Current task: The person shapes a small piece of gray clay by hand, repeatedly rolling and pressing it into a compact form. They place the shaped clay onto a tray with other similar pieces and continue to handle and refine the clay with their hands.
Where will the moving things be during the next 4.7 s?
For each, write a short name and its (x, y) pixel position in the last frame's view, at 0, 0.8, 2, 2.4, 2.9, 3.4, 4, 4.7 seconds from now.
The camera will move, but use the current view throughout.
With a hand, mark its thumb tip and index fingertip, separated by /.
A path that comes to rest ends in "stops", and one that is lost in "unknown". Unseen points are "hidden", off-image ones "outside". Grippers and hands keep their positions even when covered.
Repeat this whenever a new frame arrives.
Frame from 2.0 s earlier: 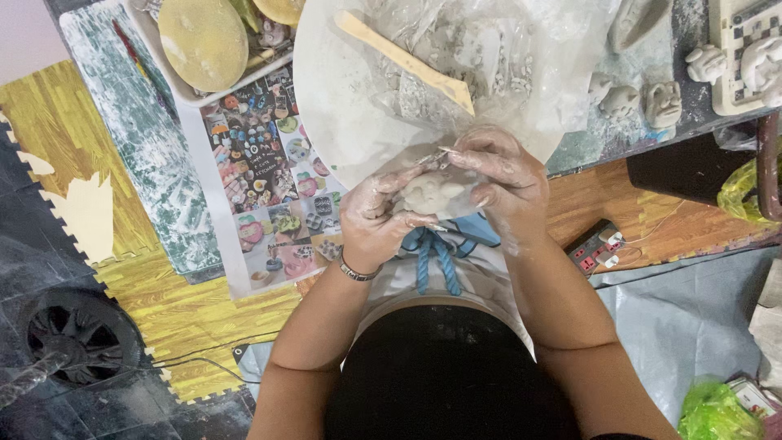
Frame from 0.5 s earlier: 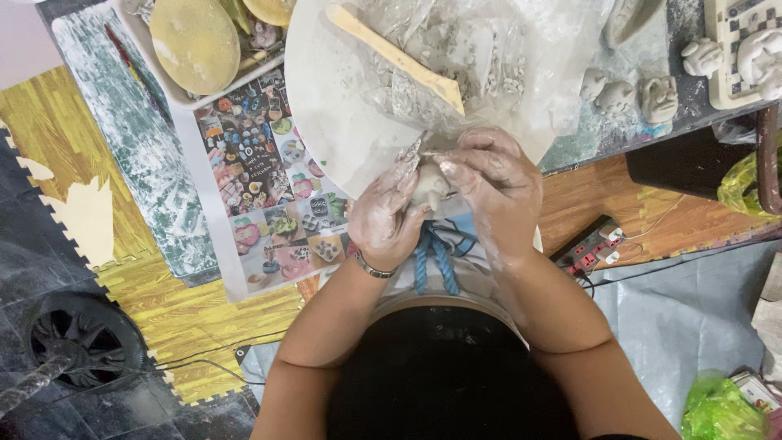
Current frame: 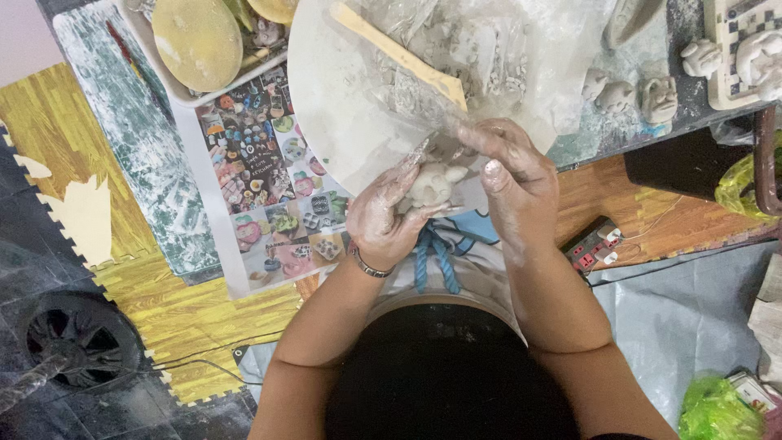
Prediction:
small rounded gray clay figure: (433, 185) (435, 196) (446, 191) (441, 199) (445, 198) (442, 197) (445, 197) (435, 193)
left hand: (442, 200)/(414, 168) (448, 220)/(422, 174) (455, 218)/(434, 172) (445, 227)/(428, 183) (426, 228)/(425, 182) (426, 225)/(429, 181) (425, 220)/(424, 181) (418, 201)/(424, 184)
right hand: (484, 174)/(465, 139) (464, 206)/(467, 182) (510, 208)/(491, 143) (484, 219)/(471, 190) (503, 204)/(489, 162) (449, 230)/(448, 174) (490, 213)/(472, 165) (467, 200)/(461, 175)

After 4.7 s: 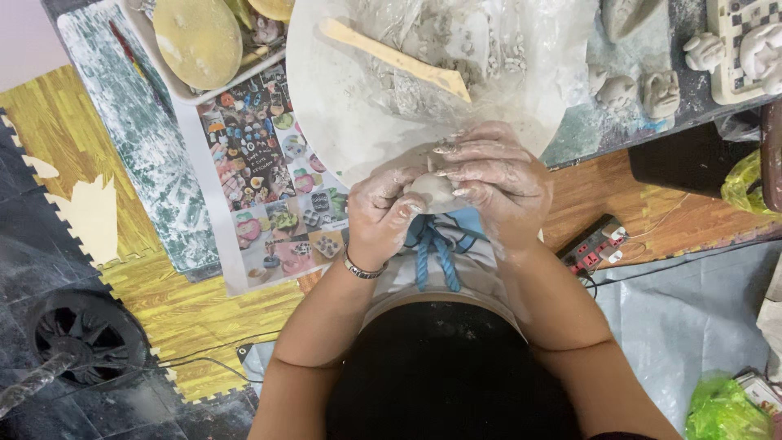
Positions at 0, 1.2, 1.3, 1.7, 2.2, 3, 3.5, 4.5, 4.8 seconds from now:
small rounded gray clay figure: (434, 192) (436, 197) (434, 195) (441, 190) (433, 184) (441, 194) (448, 200) stops
left hand: (416, 200)/(424, 183) (398, 213)/(419, 196) (410, 199)/(422, 201) (410, 205)/(427, 178) (419, 211)/(412, 167) (448, 216)/(424, 177) (445, 225)/(435, 177) (449, 225)/(434, 189) (448, 208)/(435, 189)
right hand: (465, 199)/(459, 174) (463, 232)/(450, 161) (446, 194)/(438, 167) (445, 208)/(441, 155) (476, 197)/(463, 149) (480, 201)/(467, 175) (486, 216)/(472, 182) (503, 204)/(476, 182) (487, 195)/(470, 169)

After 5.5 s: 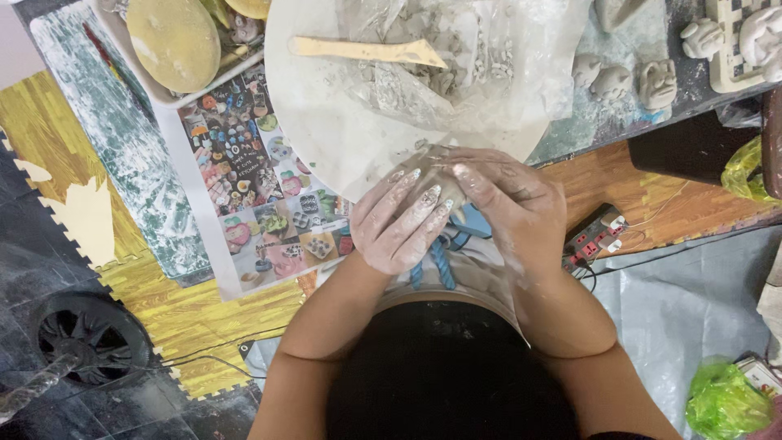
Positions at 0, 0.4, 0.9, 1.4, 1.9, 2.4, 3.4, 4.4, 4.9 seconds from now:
small rounded gray clay figure: (441, 187) (443, 187) (440, 188) (448, 215) (449, 214) (452, 218) (449, 217) (450, 217) (455, 213)
left hand: (443, 208)/(444, 208) (445, 210)/(443, 210) (442, 207)/(441, 208) (467, 243)/(433, 187) (458, 242)/(430, 189) (467, 244)/(435, 193) (464, 242)/(422, 202) (426, 243)/(427, 201) (424, 239)/(431, 196)
right hand: (465, 182)/(456, 170) (469, 179)/(455, 166) (466, 174)/(455, 165) (486, 232)/(470, 200) (513, 226)/(472, 194) (485, 228)/(472, 200) (499, 206)/(472, 176) (480, 233)/(481, 199) (505, 209)/(492, 202)

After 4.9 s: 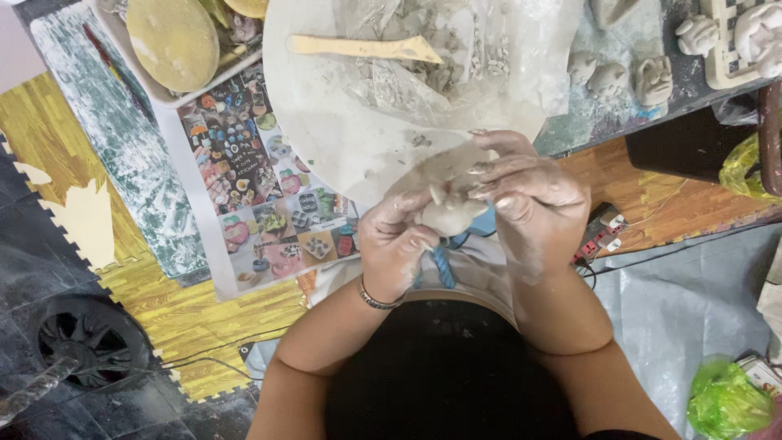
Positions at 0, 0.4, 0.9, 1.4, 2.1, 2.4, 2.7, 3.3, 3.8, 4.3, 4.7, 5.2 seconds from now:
small rounded gray clay figure: (452, 211) (457, 207) (449, 202) (409, 194) (397, 157) stops
small clear spray bottle with white nozzle: hidden hidden hidden hidden outside outside outside (452, 295) (458, 294) (452, 281) (520, 253) (495, 279)
left hand: (422, 238)/(429, 195) (416, 213)/(440, 218) (415, 199)/(444, 195) (422, 215)/(391, 187) (426, 192)/(367, 161) (376, 206)/(333, 177) (376, 249)/(351, 211) (461, 300)/(420, 300) (447, 287)/(411, 291) (437, 265)/(410, 278) (438, 283)/(420, 279) (462, 304)/(451, 291)
right hand: (500, 205)/(487, 199) (512, 226)/(482, 189) (461, 218)/(445, 184) (610, 123)/(618, 103) outside outside outside (432, 301)/(438, 239) (449, 319)/(440, 247) (438, 285)/(435, 209) (480, 293)/(534, 186) (441, 295)/(471, 238)

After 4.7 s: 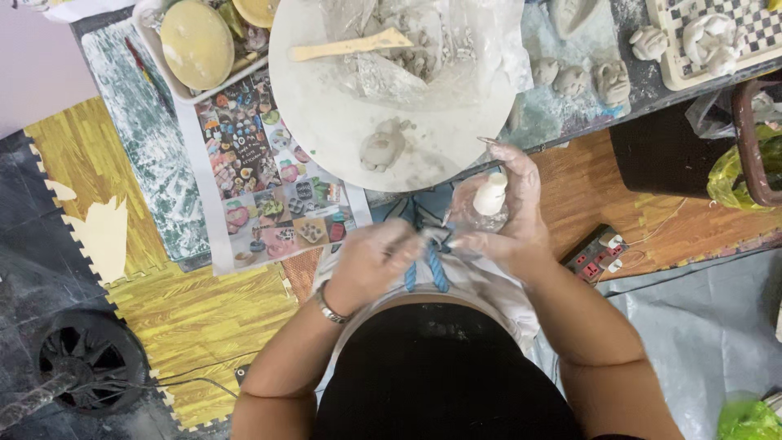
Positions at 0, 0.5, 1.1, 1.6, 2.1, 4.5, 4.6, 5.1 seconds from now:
small clear spray bottle with white nozzle: (486, 204) (458, 209) (444, 183) (456, 196) (480, 180) hidden hidden hidden
left hand: (420, 244)/(406, 250) (443, 268)/(436, 264) (373, 201)/(349, 218) (370, 199)/(348, 216) (356, 209)/(345, 212) (419, 201)/(366, 145) (422, 204)/(372, 148) (420, 207)/(375, 154)
right hand: (454, 242)/(495, 146) (416, 235)/(432, 165) (427, 172)/(415, 139) (433, 192)/(426, 172) (446, 173)/(472, 149) outside (720, 7)/outside (597, 113)/(700, 90)

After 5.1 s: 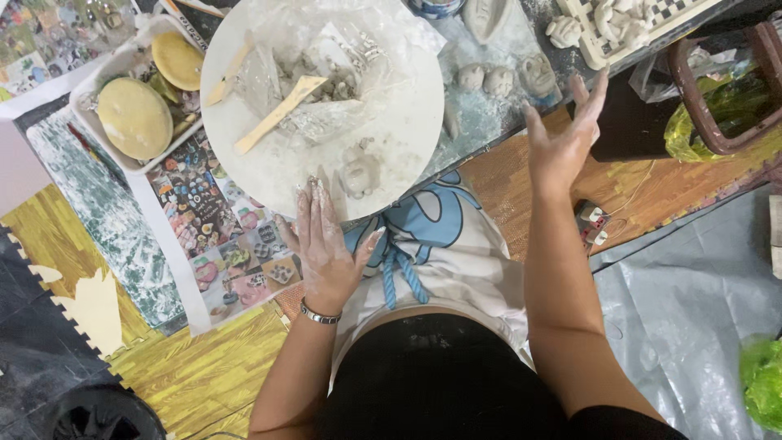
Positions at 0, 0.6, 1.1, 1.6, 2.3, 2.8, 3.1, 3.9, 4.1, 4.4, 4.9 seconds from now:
blocky carved gray clay figurine: (538, 76) (536, 78) (541, 106) (463, 242) (446, 246) (440, 244) (441, 243) (434, 235) (474, 193) (540, 88) (533, 74)
left hand: (378, 233)/(322, 194) (371, 233)/(319, 197) (362, 249)/(308, 211) (392, 239)/(360, 182) (416, 243)/(402, 219) (415, 235)/(404, 224) (415, 232)/(402, 226) (406, 224)/(398, 205) (376, 221)/(372, 199) (313, 248)/(319, 230) (287, 252)/(298, 237)
right hand: (528, 109)/(610, 75) (522, 93)/(593, 52) (521, 122)/(585, 94) (457, 242)/(529, 227) (434, 256)/(473, 233) (431, 250)/(452, 225) (429, 249)/(457, 227) (434, 244)/(455, 209) (458, 204)/(520, 165) (524, 105)/(591, 69) (518, 95)/(587, 49)

